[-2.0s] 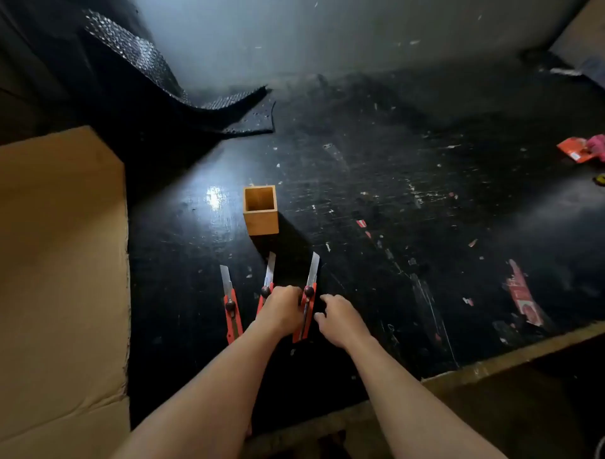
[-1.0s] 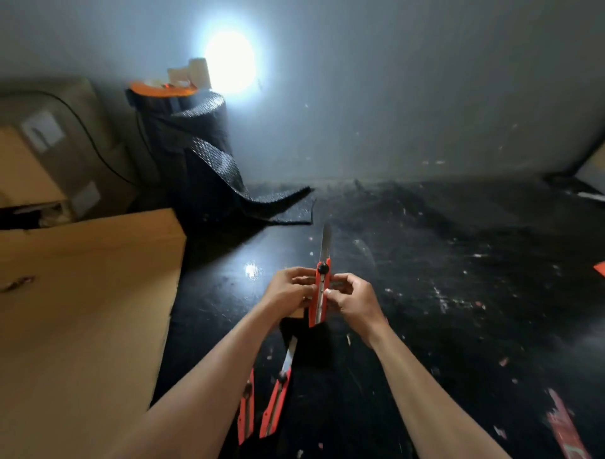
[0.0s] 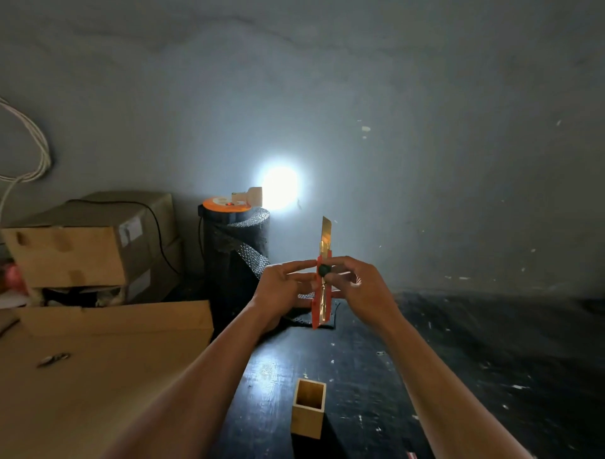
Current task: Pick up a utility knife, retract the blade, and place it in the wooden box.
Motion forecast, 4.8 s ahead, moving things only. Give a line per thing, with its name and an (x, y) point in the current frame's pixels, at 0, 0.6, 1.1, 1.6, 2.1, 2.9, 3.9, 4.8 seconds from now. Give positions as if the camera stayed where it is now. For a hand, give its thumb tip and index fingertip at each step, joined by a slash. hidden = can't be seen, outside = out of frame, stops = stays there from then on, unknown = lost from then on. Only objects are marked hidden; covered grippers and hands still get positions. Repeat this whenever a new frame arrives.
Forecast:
red utility knife: (322, 284) (322, 283) (315, 278) (318, 275) (320, 271) (317, 275) (322, 340) (314, 387)
left hand: (318, 288)/(321, 266) (315, 276)/(321, 261) (311, 272)/(314, 260) (314, 268)/(313, 249) (316, 263)/(315, 244) (312, 268)/(311, 248) (307, 355)/(302, 341) (313, 411)/(301, 373)
right hand: (328, 270)/(320, 262) (324, 277)/(319, 270) (320, 298)/(312, 289) (319, 297)/(316, 288) (320, 294)/(320, 284) (319, 300)/(314, 287) (325, 326)/(325, 318) (321, 376)/(316, 372)

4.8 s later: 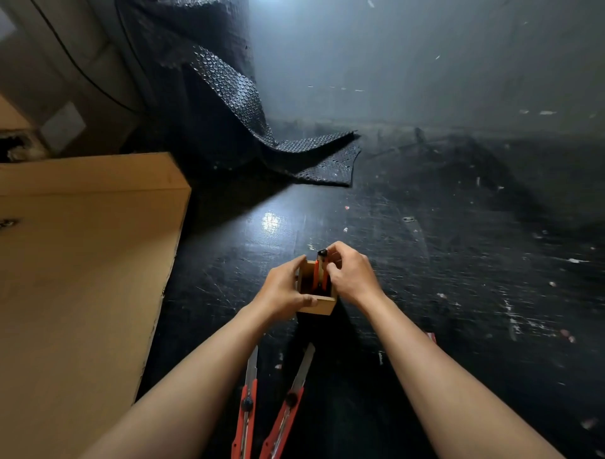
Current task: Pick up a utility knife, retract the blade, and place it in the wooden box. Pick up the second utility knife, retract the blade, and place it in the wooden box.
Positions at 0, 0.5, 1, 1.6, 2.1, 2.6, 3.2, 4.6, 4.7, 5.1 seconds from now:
red utility knife: (287, 412) (287, 412) (287, 412) (287, 422) (299, 421) (310, 310) (335, 243) (329, 217) (324, 220) (326, 227)
left hand: (318, 305)/(303, 255) (314, 302)/(299, 255) (291, 319)/(279, 286) (286, 425)/(297, 413) (291, 427)/(300, 398) (295, 334)/(312, 285) (309, 254)/(326, 199) (317, 203)/(321, 156) (314, 203)/(319, 149) (314, 207)/(319, 149)
right hand: (330, 264)/(324, 258) (323, 261)/(321, 253) (351, 304)/(356, 289) (294, 437)/(294, 421) (300, 431)/(304, 414) (318, 331)/(328, 315) (357, 214)/(344, 183) (333, 288)/(318, 266) (330, 294)/(316, 264) (314, 313)/(314, 315)

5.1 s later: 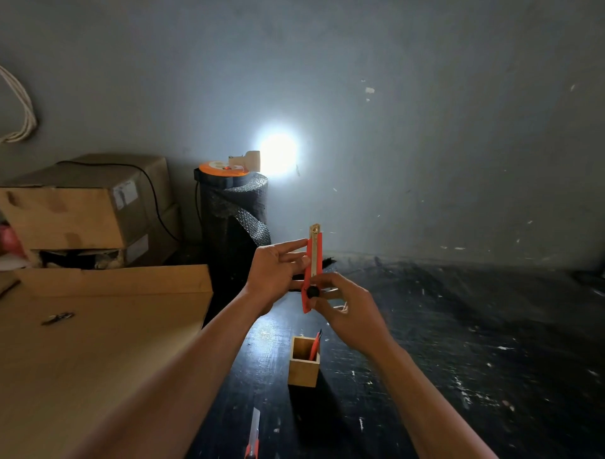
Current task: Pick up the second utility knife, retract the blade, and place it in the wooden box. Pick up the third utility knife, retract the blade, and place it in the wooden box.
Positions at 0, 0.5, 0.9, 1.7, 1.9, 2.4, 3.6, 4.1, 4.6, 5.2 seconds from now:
red utility knife: (313, 269) (314, 267) (314, 270) (309, 312) (307, 321) (299, 339) (303, 345) stops
red utility knife: (252, 443) (252, 443) (252, 443) (252, 443) (252, 443) (252, 443) outside outside (277, 384) (307, 307)
left hand: (309, 261)/(310, 244) (309, 260)/(312, 242) (310, 264)/(312, 245) (295, 302)/(296, 296) (290, 333)/(284, 321) (305, 361)/(292, 329) outside/(242, 443) outside (271, 405)/(275, 379) (299, 323)/(305, 291)
right hand: (309, 296)/(310, 284) (313, 296)/(311, 283) (314, 298)/(311, 286) (311, 299)/(312, 290) (311, 308)/(311, 303) (301, 322)/(304, 321) (264, 443)/(265, 434) outside (280, 414)/(283, 395) (314, 291)/(310, 280)

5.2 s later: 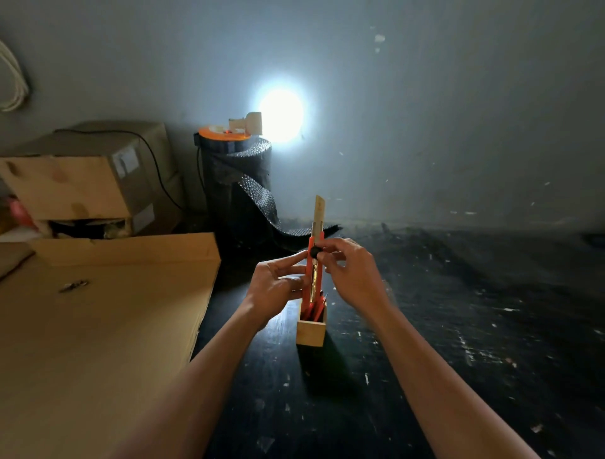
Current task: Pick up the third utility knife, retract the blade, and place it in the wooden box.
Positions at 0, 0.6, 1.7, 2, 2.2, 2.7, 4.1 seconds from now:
red utility knife: (313, 267) (313, 257) (317, 233) (319, 233) (317, 233) (317, 233) (312, 277)
left hand: (305, 284)/(310, 253) (304, 274)/(309, 250) (309, 248)/(310, 223) (311, 249)/(313, 223) (310, 248)/(311, 224) (310, 248)/(312, 225) (300, 316)/(290, 292)
right hand: (320, 252)/(315, 242) (315, 260)/(311, 252) (315, 259)/(321, 243) (315, 260)/(321, 251) (313, 260)/(319, 245) (315, 262)/(317, 248) (315, 273)/(317, 268)

